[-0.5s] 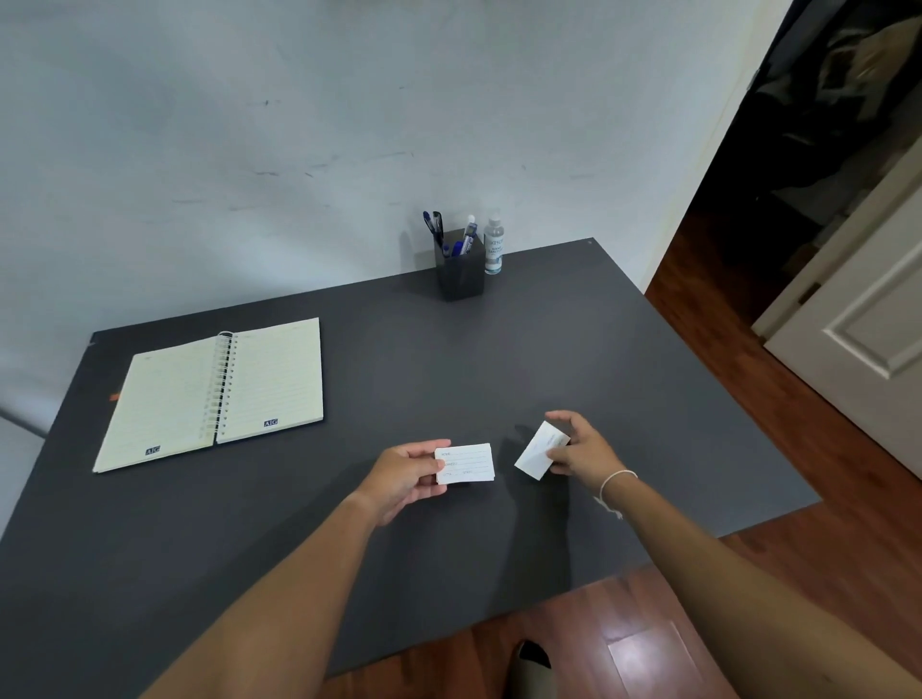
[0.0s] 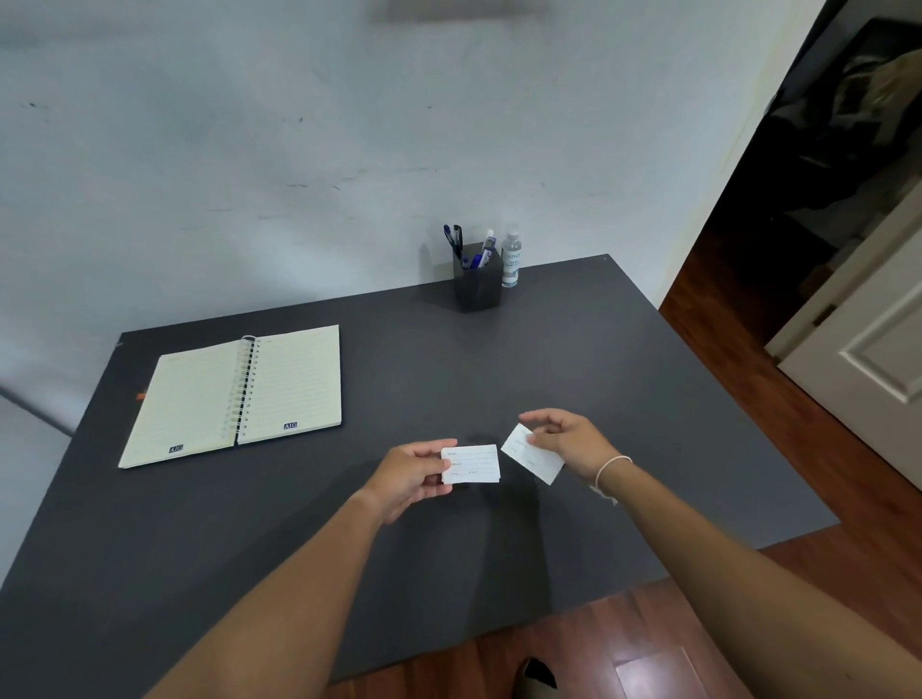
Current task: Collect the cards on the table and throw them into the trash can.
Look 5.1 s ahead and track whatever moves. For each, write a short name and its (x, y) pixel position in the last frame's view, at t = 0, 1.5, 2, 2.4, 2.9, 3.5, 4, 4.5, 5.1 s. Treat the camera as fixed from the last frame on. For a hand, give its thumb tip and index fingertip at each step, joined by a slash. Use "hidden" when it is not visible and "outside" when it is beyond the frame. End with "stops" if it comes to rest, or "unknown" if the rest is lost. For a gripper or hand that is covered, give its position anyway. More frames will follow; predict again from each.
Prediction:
stack of white cards: (471, 464) (484, 477) (540, 454) (616, 406) (672, 390) (742, 361) (755, 338) (692, 346) (641, 371)
left hand: (449, 466)/(460, 446) (459, 476)/(471, 460) (511, 453)/(520, 439) (582, 404)/(587, 396) (639, 386)/(645, 380) (712, 354)/(714, 350) (732, 333)/(733, 330) (706, 322)/(691, 305) (668, 317)/(650, 298)
right hand: (527, 439)/(517, 422) (510, 467)/(503, 458) (561, 450)/(553, 442) (633, 406)/(629, 399) (691, 395)/(689, 387) (756, 371)/(750, 363) (765, 350)/(756, 345) (704, 354)/(700, 353) (651, 378)/(652, 372)

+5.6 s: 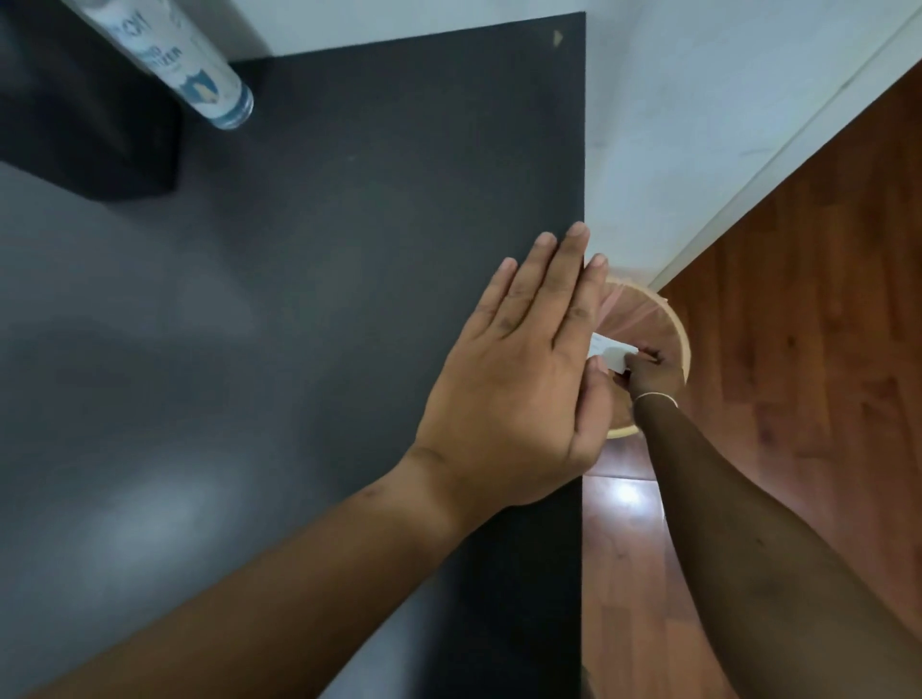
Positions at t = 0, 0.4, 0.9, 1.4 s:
stack of white cards: (612, 353) (609, 347) (600, 372) (600, 372)

